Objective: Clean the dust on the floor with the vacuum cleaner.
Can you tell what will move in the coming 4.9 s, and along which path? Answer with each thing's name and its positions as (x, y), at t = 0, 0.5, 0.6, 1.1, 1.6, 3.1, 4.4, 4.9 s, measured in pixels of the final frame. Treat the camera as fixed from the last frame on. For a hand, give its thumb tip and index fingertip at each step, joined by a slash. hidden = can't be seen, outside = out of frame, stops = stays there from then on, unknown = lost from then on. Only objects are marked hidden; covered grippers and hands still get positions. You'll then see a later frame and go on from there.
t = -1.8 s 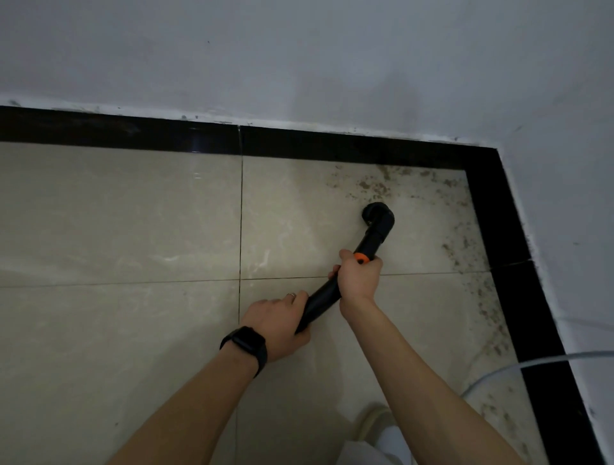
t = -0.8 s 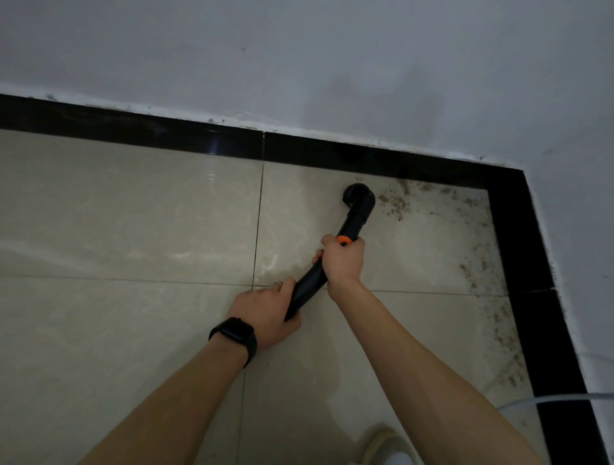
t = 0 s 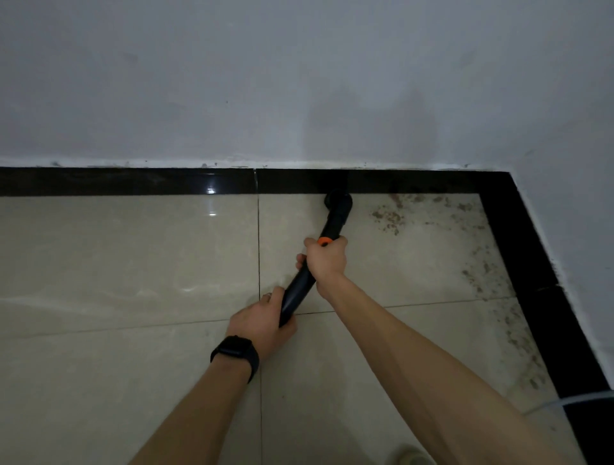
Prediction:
black vacuum cleaner wand with hose and brush nozzle: (316, 260) (346, 299) (355, 308) (367, 305) (358, 291) (370, 310) (373, 280) (372, 265)
left hand: (292, 313)/(284, 298) (316, 351)/(311, 327) (324, 360)/(319, 334) (340, 355)/(332, 333) (334, 346)/(324, 327) (336, 360)/(333, 337) (344, 322)/(343, 294) (343, 307)/(342, 282)
right hand: (308, 241)/(323, 237) (344, 276)/(357, 278) (354, 286)/(369, 287) (365, 284)/(380, 283) (354, 273)/(367, 270) (367, 287)/(381, 287) (368, 262)/(377, 259) (367, 248)/(377, 245)

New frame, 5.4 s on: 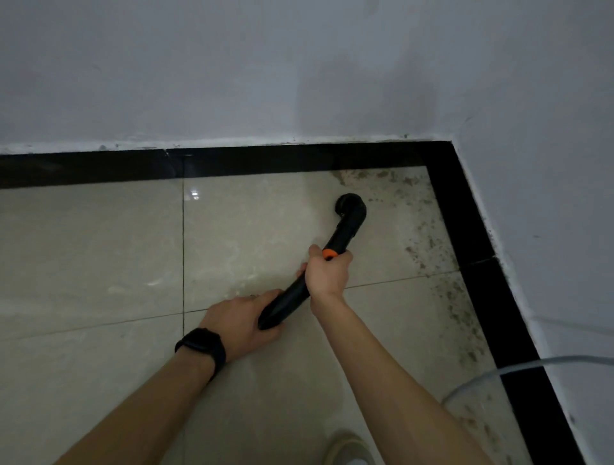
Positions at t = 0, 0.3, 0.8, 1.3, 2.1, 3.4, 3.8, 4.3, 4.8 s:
black vacuum cleaner wand with hose and brush nozzle: (315, 271) (338, 265) (339, 245) (317, 252) (320, 231) (339, 229) (331, 223) (354, 258) (357, 236)
left hand: (283, 320)/(287, 289) (307, 316)/(309, 288) (306, 300)/(298, 277) (286, 310)/(278, 290) (286, 279)/(280, 259) (304, 266)/(303, 244) (297, 260)/(297, 239) (311, 286)/(317, 262) (319, 269)/(321, 245)
right hand: (316, 248)/(330, 248) (338, 241)/(350, 244) (335, 226)/(344, 226) (315, 230)/(329, 231) (311, 215)/(322, 214) (334, 214)/(344, 215) (327, 205)/(337, 208) (353, 240)/(364, 242) (352, 219)/(363, 221)

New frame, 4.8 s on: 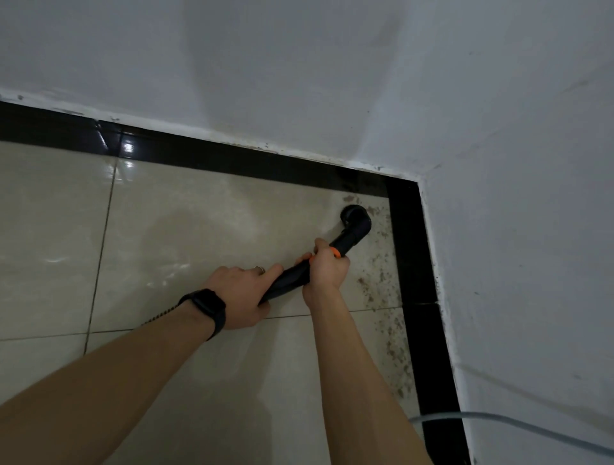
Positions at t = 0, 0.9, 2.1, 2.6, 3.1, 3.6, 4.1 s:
black vacuum cleaner wand with hose and brush nozzle: (316, 265) (328, 248) (341, 228) (339, 239) (305, 262) (304, 281) (327, 274)
left hand: (270, 296)/(277, 268) (280, 270)/(288, 246) (298, 234)/(308, 217) (294, 254)/(304, 234) (255, 281)/(270, 256) (250, 293)/(269, 269) (277, 287)/(294, 265)
right hand: (314, 244)/(324, 247) (326, 230)/(333, 233) unknown

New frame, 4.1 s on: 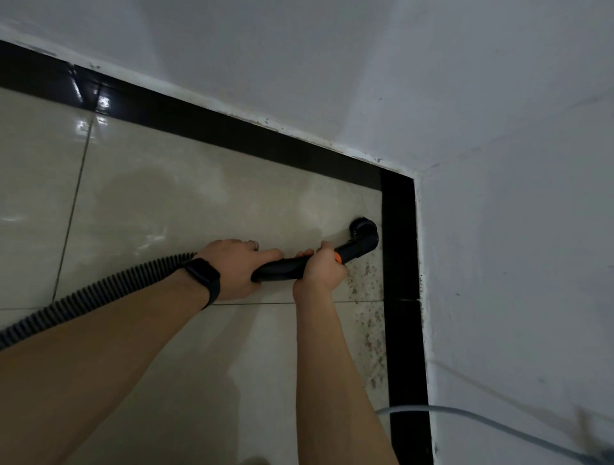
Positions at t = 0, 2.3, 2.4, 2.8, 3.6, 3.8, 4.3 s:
black vacuum cleaner wand with hose and brush nozzle: (316, 264) (310, 250) (320, 242) (334, 226) (332, 230) (333, 237) (298, 248)
left hand: (264, 273)/(284, 251) (259, 279)/(273, 260) (279, 279)/(288, 259) (307, 266)/(314, 239) (309, 270)/(314, 245) (307, 276)/(312, 255) (254, 283)/(261, 263)

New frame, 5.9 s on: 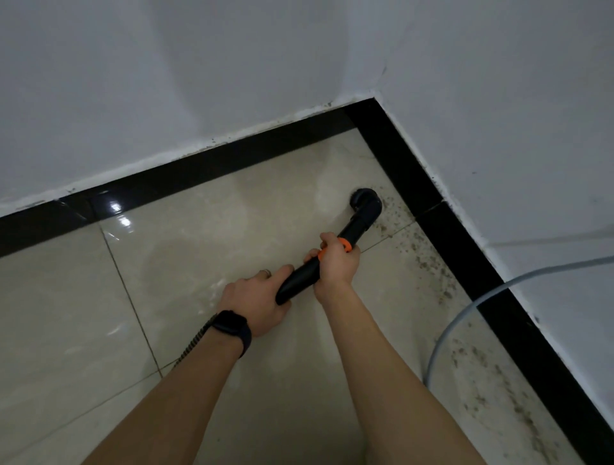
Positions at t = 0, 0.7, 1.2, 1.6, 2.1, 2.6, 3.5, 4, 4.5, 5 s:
black vacuum cleaner wand with hose and brush nozzle: (327, 259) (354, 230) (329, 210) (343, 225) (351, 238) (311, 278) (339, 276) (359, 262) (353, 239) (350, 239)
left hand: (289, 294)/(290, 267) (322, 268)/(325, 243) (317, 261)/(317, 243) (327, 276)/(327, 260) (326, 284)/(328, 259) (273, 318)/(278, 282) (296, 313)/(303, 278) (318, 299)/(323, 270) (327, 284)/(319, 277) (329, 293)/(331, 281)
right hand: (319, 240)/(333, 240) (345, 214)/(356, 216) (328, 192)/(342, 193) (343, 210)/(356, 208) (342, 220)/(357, 220) (303, 257)/(318, 258) (330, 261)/(338, 261) (351, 248)/(357, 251) (348, 223)/(355, 222) (350, 224)/(364, 227)

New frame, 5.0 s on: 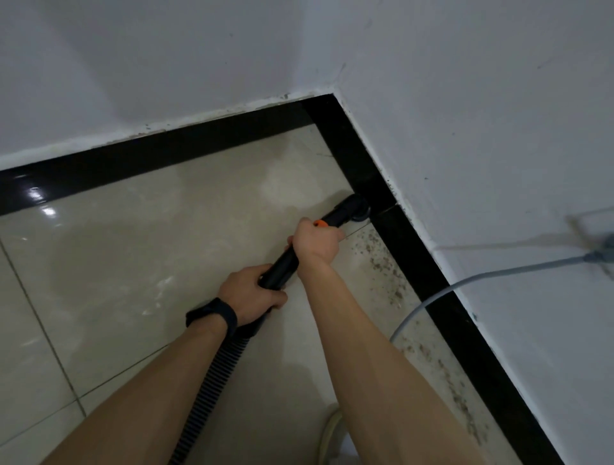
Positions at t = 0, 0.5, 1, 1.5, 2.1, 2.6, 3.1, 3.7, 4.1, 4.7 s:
black vacuum cleaner wand with hose and brush nozzle: (305, 243) (314, 261) (295, 283) (288, 312) (317, 306) (330, 289) (334, 281) (310, 298) (300, 321) (316, 318)
left hand: (282, 300)/(284, 288) (282, 315)/(278, 302) (250, 329)/(247, 313) (234, 354)/(239, 326) (265, 342)/(267, 318) (281, 326)/(282, 304) (288, 320)/(286, 305) (265, 357)/(263, 340) (248, 377)/(250, 359) (264, 353)/(269, 327)
right hand: (306, 226)/(321, 229) (309, 243)/(321, 243) (287, 263)/(301, 262) (278, 294)/(292, 291) (307, 289)/(319, 285) (320, 275)/(329, 272) (328, 266)/(336, 263) (313, 279)/(327, 283) (304, 299)/(316, 303) (308, 299)/(319, 299)

